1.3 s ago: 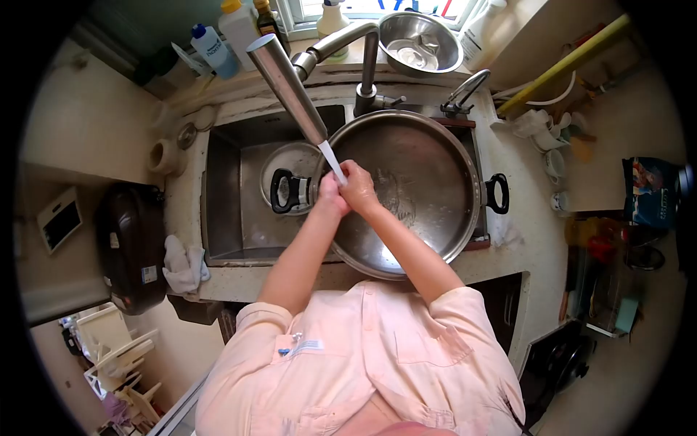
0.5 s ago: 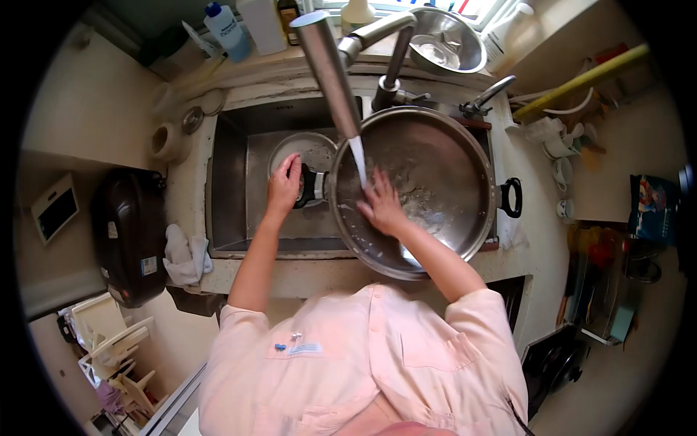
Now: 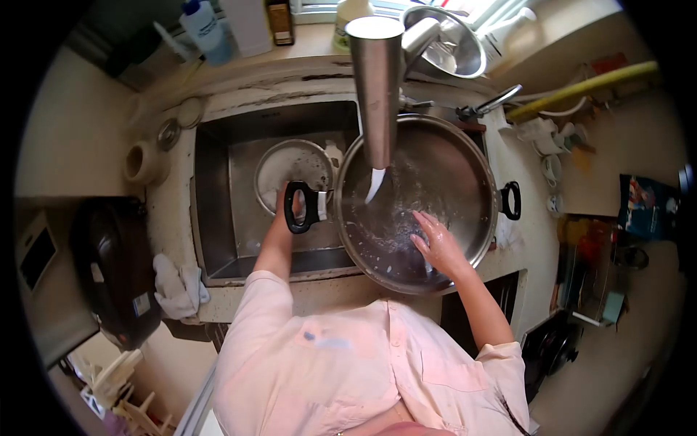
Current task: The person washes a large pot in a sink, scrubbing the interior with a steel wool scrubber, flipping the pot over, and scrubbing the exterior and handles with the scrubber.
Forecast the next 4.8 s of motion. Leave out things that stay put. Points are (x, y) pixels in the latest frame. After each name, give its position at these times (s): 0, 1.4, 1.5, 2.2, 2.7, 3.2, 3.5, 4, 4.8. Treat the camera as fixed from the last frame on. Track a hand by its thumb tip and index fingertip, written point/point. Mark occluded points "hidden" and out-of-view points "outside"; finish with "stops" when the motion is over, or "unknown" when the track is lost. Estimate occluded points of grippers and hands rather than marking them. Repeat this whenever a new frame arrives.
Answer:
steel wool scrubber: hidden (411, 210) (411, 210) (376, 193) (394, 203) (394, 182) (478, 199) (494, 216) (428, 181)
left hand: (296, 197)/(291, 187) (303, 200)/(288, 184) (303, 198)/(290, 183) (293, 195)/(296, 197) (292, 202)/(294, 203) (292, 204)/(295, 207) stops
right hand: (415, 237)/(419, 213) (419, 103)/(422, 99) (417, 100)/(424, 99) (383, 204)/(371, 186) (405, 212)/(396, 204) (401, 195)/(390, 181) (465, 214)/(470, 201) (488, 228)/(496, 215) (426, 190)/(419, 178)

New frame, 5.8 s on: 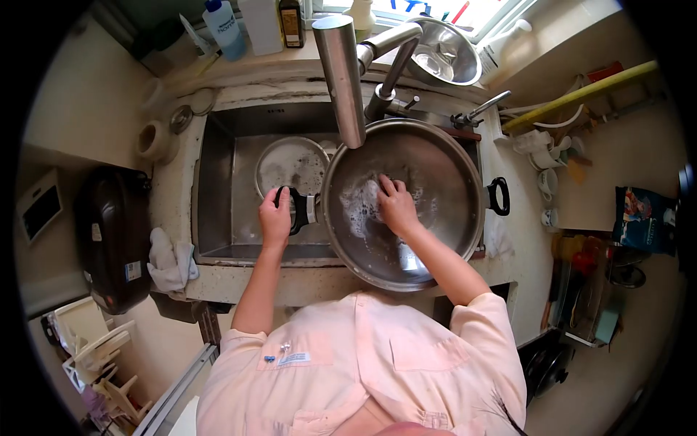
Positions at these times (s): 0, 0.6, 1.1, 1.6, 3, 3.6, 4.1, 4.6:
large steel pot with two black handles: (403, 205) (403, 204) (401, 203) (400, 205) (391, 210) (390, 207) (389, 208) (396, 206)
steel wool scrubber: (386, 187) (370, 141) (382, 180) (324, 209) (304, 194) (341, 184) (368, 178) (327, 227)
right hand: (386, 203)/(376, 189) (353, 152)/(355, 140) (379, 190)/(373, 179) (323, 221)/(324, 210) (308, 191)/(303, 191) (307, 194)/(303, 190) (365, 179)/(367, 177) (325, 236)/(334, 226)

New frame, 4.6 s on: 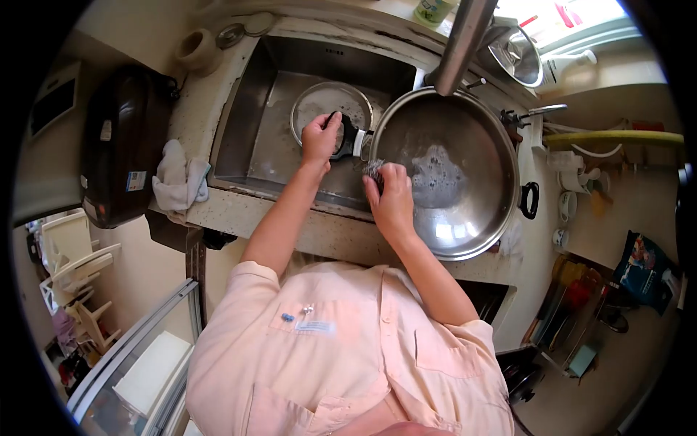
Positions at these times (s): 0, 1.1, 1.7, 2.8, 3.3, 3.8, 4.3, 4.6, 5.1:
large steel pot with two black handles: (443, 173) (444, 176) (444, 174) (444, 175) (438, 173) (379, 169) (325, 138) (273, 127) (247, 122)
steel wool scrubber: (375, 172) (448, 184) (438, 154) (507, 200) (534, 199) (500, 187) (459, 145) (408, 142) (343, 179)
left hand: (339, 111)/(340, 117) (338, 116)/(338, 123) (340, 117)/(342, 122) (340, 119)/(341, 124) (338, 120)/(338, 128) (219, 126)/(226, 141) (186, 114)/(195, 120) (141, 91)/(142, 103) outside/(150, 2)
right hand: (369, 181)/(381, 174) (448, 195)/(447, 182) (435, 166)/(434, 146) (502, 207)/(516, 197) (529, 202)/(541, 203) (500, 190)/(499, 180) (456, 144)/(457, 138) (406, 140)/(407, 137) (343, 172)/(339, 175)

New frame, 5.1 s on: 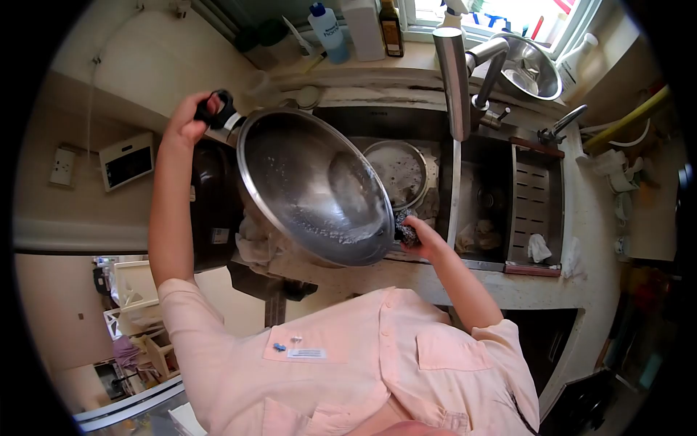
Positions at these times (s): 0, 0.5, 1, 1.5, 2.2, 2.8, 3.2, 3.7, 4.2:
large steel pot with two black handles: (315, 187) (321, 159) (312, 170) (452, 202) (485, 202) (491, 202) stops
steel wool scrubber: (405, 228) (385, 226) (408, 222) (556, 230) (577, 223) (489, 214) stops
left hand: (211, 91)/(211, 94) outside (193, 42)/(201, 46) (337, 149)/(336, 147) (390, 167)/(390, 164) (387, 162)/(392, 166) (387, 164)/(392, 167) (411, 159)/(409, 151) (435, 156)/(432, 145)
right hand: (403, 221)/(400, 224) (382, 220)/(378, 223) (408, 217)/(405, 220) (558, 227)/(555, 226) (578, 218)/(579, 217) (506, 121)/(521, 117) (502, 107)/(505, 119) (500, 133)/(498, 136) (448, 189)/(446, 196)

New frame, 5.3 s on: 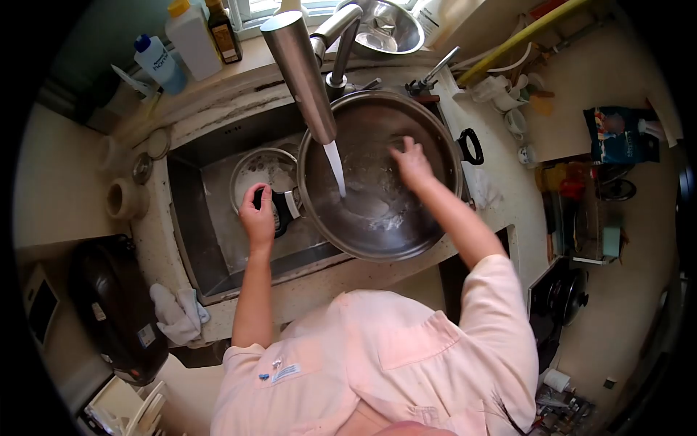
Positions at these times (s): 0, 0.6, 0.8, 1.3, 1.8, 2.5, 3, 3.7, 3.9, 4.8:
steel wool scrubber: (401, 150) (403, 164) (434, 139) (356, 122) (383, 175) (383, 175) (353, 141) (391, 165) (373, 170) (358, 232)
right hand: (403, 163)/(393, 151) (407, 175)/(403, 157) (433, 149)/(436, 132) (362, 131)/(357, 114) (433, 91)/(440, 89) (371, 170)/(375, 146) (356, 152)/(341, 138) (385, 179)/(388, 170) (372, 181)/(370, 170) (367, 242)/(356, 232)

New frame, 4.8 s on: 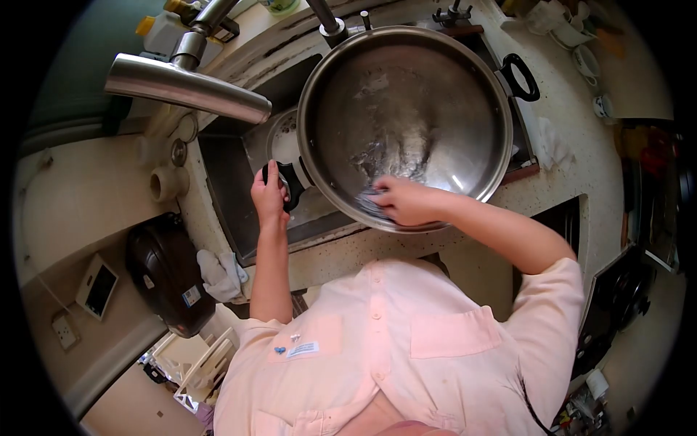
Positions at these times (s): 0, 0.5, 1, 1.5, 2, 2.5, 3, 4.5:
steel wool scrubber: (374, 199) (361, 122) (302, 144) (368, 118) (310, 68) (391, 81) (322, 52) (415, 25)
right hand: (385, 211)/(377, 198) (370, 138)/(350, 121) (311, 163)/(297, 150) (373, 128)/(359, 113) (314, 81)/(310, 64) (381, 97)/(375, 81) (319, 65)/(323, 60) (411, 46)/(410, 43)

